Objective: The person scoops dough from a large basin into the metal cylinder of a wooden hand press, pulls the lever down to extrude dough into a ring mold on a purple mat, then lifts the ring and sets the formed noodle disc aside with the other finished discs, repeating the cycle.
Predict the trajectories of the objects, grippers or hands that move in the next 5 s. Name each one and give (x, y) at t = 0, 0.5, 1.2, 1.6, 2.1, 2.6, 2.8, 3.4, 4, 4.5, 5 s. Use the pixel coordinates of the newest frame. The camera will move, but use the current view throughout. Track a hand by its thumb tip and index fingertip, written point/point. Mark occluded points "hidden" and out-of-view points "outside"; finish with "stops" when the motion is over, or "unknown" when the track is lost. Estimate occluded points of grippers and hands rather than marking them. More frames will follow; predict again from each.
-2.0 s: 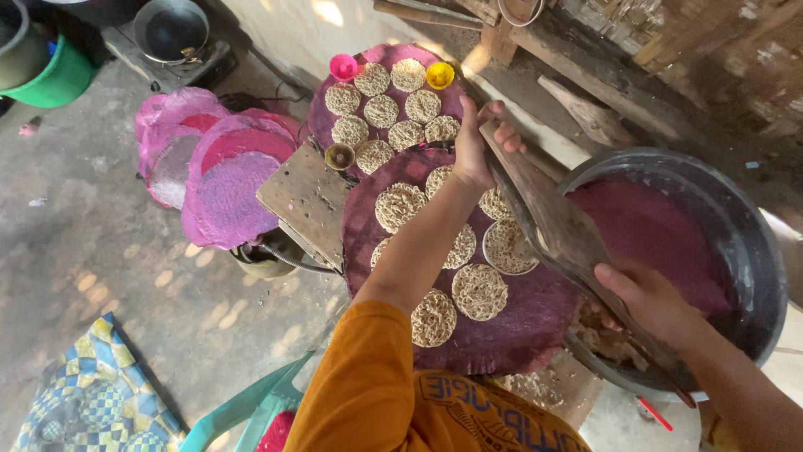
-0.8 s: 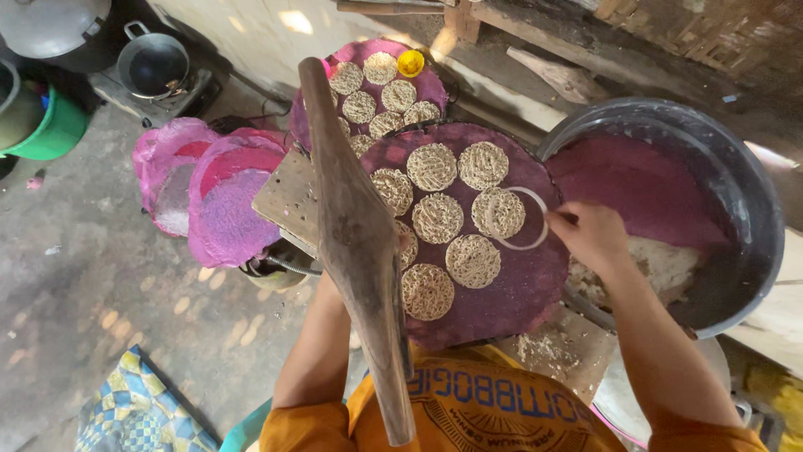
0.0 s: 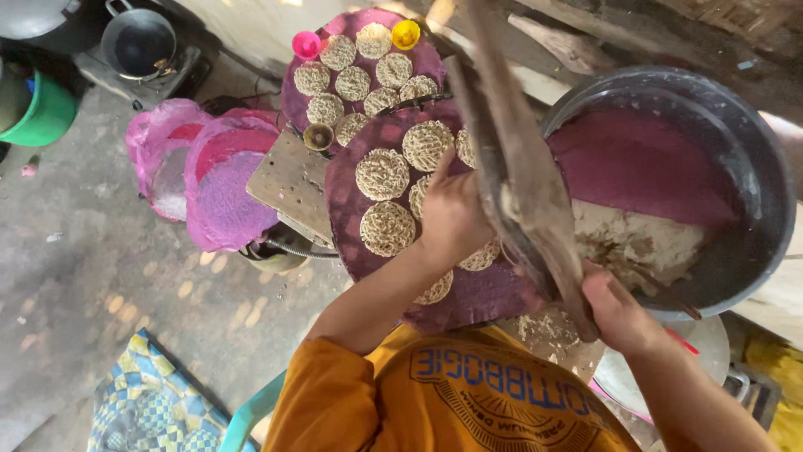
wooden press handle with white plunger: (537, 195) (604, 220) (570, 201) (598, 216) (605, 212) (654, 195) (725, 263) outside (537, 269) (542, 286) (537, 297)
wooden press handle with metal cylinder: (508, 220) (578, 240) (543, 211) (571, 228) (571, 214) (615, 202) (667, 267) (498, 194) (429, 227) (441, 254) (441, 272)
wooden dough spatula: (659, 289) (659, 289) (659, 289) (659, 289) (659, 289) (659, 289) (659, 289) (659, 289) (657, 287) (730, 279) (664, 287)
left hand: (507, 202)/(491, 179) (481, 76)/(548, 73) (460, 59)/(516, 66) (498, 63)/(563, 70) (554, 174)/(554, 191) (615, 224)/(595, 203) (636, 302)/(624, 277) (527, 242)/(553, 210) (458, 209)/(489, 186) (469, 229)/(496, 211) (467, 248)/(493, 228)
right hand: (597, 271)/(542, 259) (659, 259)/(626, 296) (608, 243)/(605, 264) (631, 256)/(620, 291) (635, 275)/(611, 294) (655, 264)/(655, 255) (678, 273)/(757, 239) (783, 347)/outside (634, 283)/(640, 270) (719, 279)/(718, 274) (663, 294)/(661, 292)

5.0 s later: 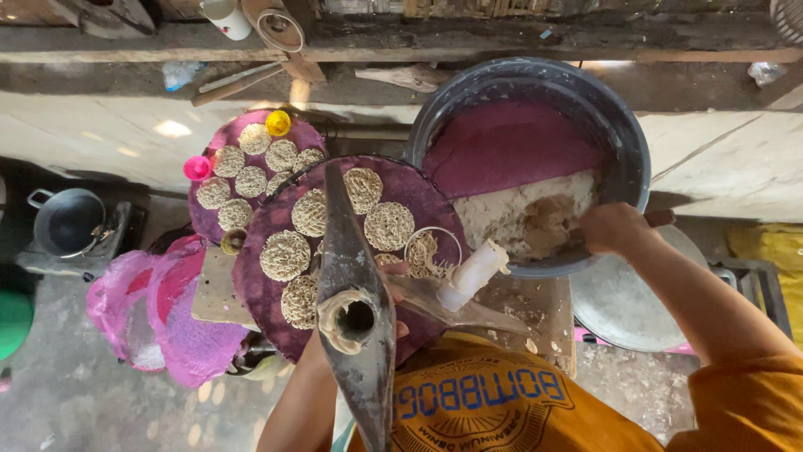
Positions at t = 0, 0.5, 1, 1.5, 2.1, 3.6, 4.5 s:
wooden press handle with white plunger: (449, 301) (448, 302) (513, 262) (531, 266) (525, 257) (540, 227) (535, 245)
wooden press handle with metal cylinder: (355, 319) (371, 296) (492, 215) (506, 188) (518, 183) (486, 160) (499, 174)
wooden dough spatula: (596, 230) (610, 235) (616, 183) (622, 196) (590, 182) (627, 130) (573, 199)
left hand: (366, 288)/(387, 259) (385, 299)/(398, 265) (490, 229)/(489, 198) (500, 200)/(492, 169) (511, 194)/(503, 180) (495, 182)/(487, 156) (490, 162)/(483, 148)
right hand: (597, 237)/(596, 235) (593, 240)/(599, 238) (660, 202)/(625, 195) (585, 214)/(552, 192) (647, 170)/(634, 154) (650, 161)/(648, 149) (582, 211)/(598, 199)

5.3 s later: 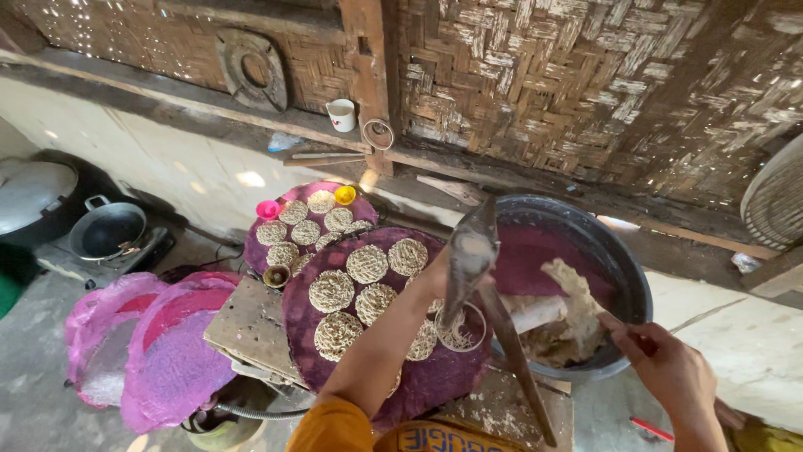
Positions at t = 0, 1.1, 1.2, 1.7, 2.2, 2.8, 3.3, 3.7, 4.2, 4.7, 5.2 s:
wooden press handle with white plunger: (504, 329) (542, 292) (524, 299) (489, 310) (541, 290) (516, 285) (528, 305) (509, 307) (533, 274) (549, 283) (557, 292)
wooden press handle with metal cylinder: (470, 255) (452, 307) (452, 305) (458, 311) (475, 333) (489, 310) (500, 326) (483, 323) (498, 293) (533, 303) (539, 313)
left hand: (494, 257)/(498, 244) (447, 328)/(458, 293) (450, 330)/(457, 300) (473, 339)/(471, 309) (449, 288)/(457, 167) (403, 203)/(431, 198) (422, 224)/(447, 225) (407, 221)/(431, 224) (397, 211)/(447, 202) (462, 378)/(482, 298) (443, 360)/(442, 267)
right hand: (611, 339)/(621, 335) (534, 347)/(567, 253) (521, 361)/(551, 267) (487, 368)/(508, 288) (642, 384)/(545, 372) (582, 333)/(562, 342) (590, 354)/(570, 353) (564, 360)/(558, 374) (583, 345)/(550, 331) (553, 300)/(538, 308) (569, 319)/(549, 323)

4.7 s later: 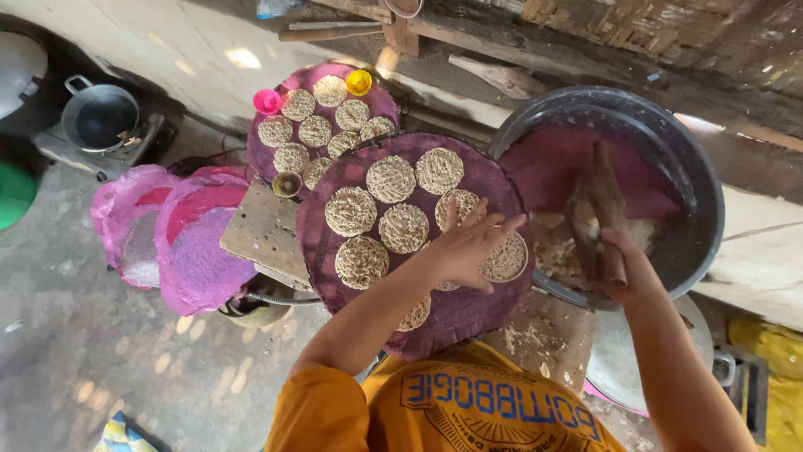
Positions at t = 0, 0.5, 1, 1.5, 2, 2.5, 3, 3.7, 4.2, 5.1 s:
wooden press handle with white plunger: (606, 201) (614, 212) (610, 223) (596, 220) (553, 225) stops
wooden press handle with metal cylinder: (581, 223) (585, 233) (585, 238) (579, 242) (588, 236) stops
white ring mold: (502, 256) (486, 245) (274, 289) hidden hidden hidden hidden hidden hidden hidden
round tray with purple mat and noodle discs: (414, 244) (414, 244) (414, 244) (418, 238) (420, 239) (400, 226) (220, 211) (207, 218) (260, 212) (412, 229)
left hand: (489, 296)/(522, 214) (475, 285)/(481, 182) (287, 331)/(228, 247) (364, 278)/(325, 250) (292, 243)/(313, 231) (296, 254)/(294, 231) (139, 319)/(128, 292) (135, 336)/(128, 309) (176, 304)/(168, 278) (326, 258)/(325, 241)
right hand: (603, 219)/(581, 224) (616, 239)/(590, 240) (611, 267)/(629, 253) (578, 285)/(605, 254) (540, 266)/(522, 273) (543, 244)/(521, 247) (433, 244)/(431, 228) (441, 266)/(431, 246) (429, 281)/(412, 267) (530, 257)/(521, 238)

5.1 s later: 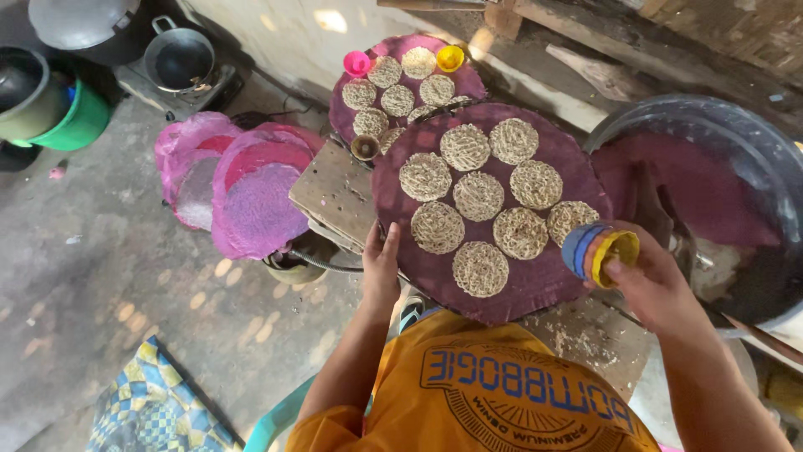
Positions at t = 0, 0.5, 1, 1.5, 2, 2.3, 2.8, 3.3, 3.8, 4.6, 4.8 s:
round tray with purple mat and noodle discs: (492, 211) (491, 219) (491, 219) (491, 219) (491, 219) (491, 219) (491, 219) (510, 215) (517, 213) (392, 31) (399, 70)
small gray-blue plastic cup: (573, 250) (459, 259) (489, 279) (427, 281) (430, 277) (440, 287) (440, 287) (440, 287) (440, 287) (394, 110) (408, 125)
small bright blue plastic cup: (586, 252) (468, 259) (513, 266) (556, 270) (580, 283) (580, 283) (580, 283) (580, 283) (580, 283) (459, 10) (453, 37)
small reddish plastic cup: (596, 256) (486, 245) (523, 239) (565, 266) (609, 166) (564, 146) (584, 145) (584, 145) (506, 62) outside outside
small yellow plastic cup: (615, 257) (499, 237) (533, 233) (576, 263) (632, 163) (577, 138) (598, 101) (438, 125) (445, 130) (296, 20) (316, 67)
left hand: (392, 227)/(392, 210) (479, 293)/(470, 212) (506, 294)/(508, 240) (447, 298)/(420, 280) (450, 299)/(428, 266) (429, 297)/(395, 261) (392, 267)/(374, 244) (432, 230)/(433, 220) (440, 230)/(442, 224) (370, 83)/(366, 83) (382, 108)/(376, 107)
right hand: (610, 262)/(601, 241) (504, 238)/(488, 212) (525, 259)/(511, 218) (561, 292)/(572, 245) (591, 184)/(616, 145) (540, 160)/(569, 113) (552, 130)/(598, 81) (399, 153)/(422, 95) (501, 100)/(529, 44) (653, 176)/(649, 132) (657, 178)/(656, 133)

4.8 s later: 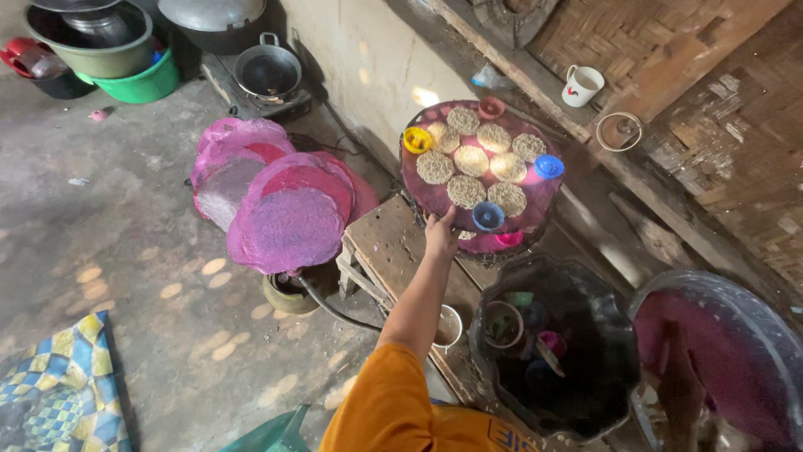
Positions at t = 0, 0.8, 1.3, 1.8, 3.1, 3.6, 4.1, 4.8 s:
round tray with purple mat and noodle discs: (481, 167) (485, 192) (473, 202) stops
small gray-blue plastic cup: (488, 216) (492, 241) (489, 242) (489, 242) hidden hidden hidden hidden
small bright blue plastic cup: (548, 167) (548, 197) (545, 200) (545, 200) hidden hidden hidden hidden
small reddish plastic cup: (491, 108) (497, 138) (495, 141) (495, 141) hidden hidden hidden hidden
small yellow plastic cup: (418, 139) (429, 168) (426, 176) stops
dark woven bamboo tray: hidden hidden hidden hidden (390, 258) (392, 247) (394, 276) (401, 281)
left hand: (456, 190)/(450, 187) (463, 211)/(458, 207) (463, 220)/(452, 215) (300, 334)/(293, 325) (279, 306)/(281, 304) (296, 287)/(301, 287) (282, 313)/(289, 313) (272, 352)/(278, 346)
right hand: (668, 335)/(676, 298) (647, 336)/(665, 307) (629, 330)/(655, 303) outside/(560, 437) (395, 321)/(398, 324) (433, 300)/(429, 298) (447, 302)/(439, 294) (438, 303)/(431, 295)

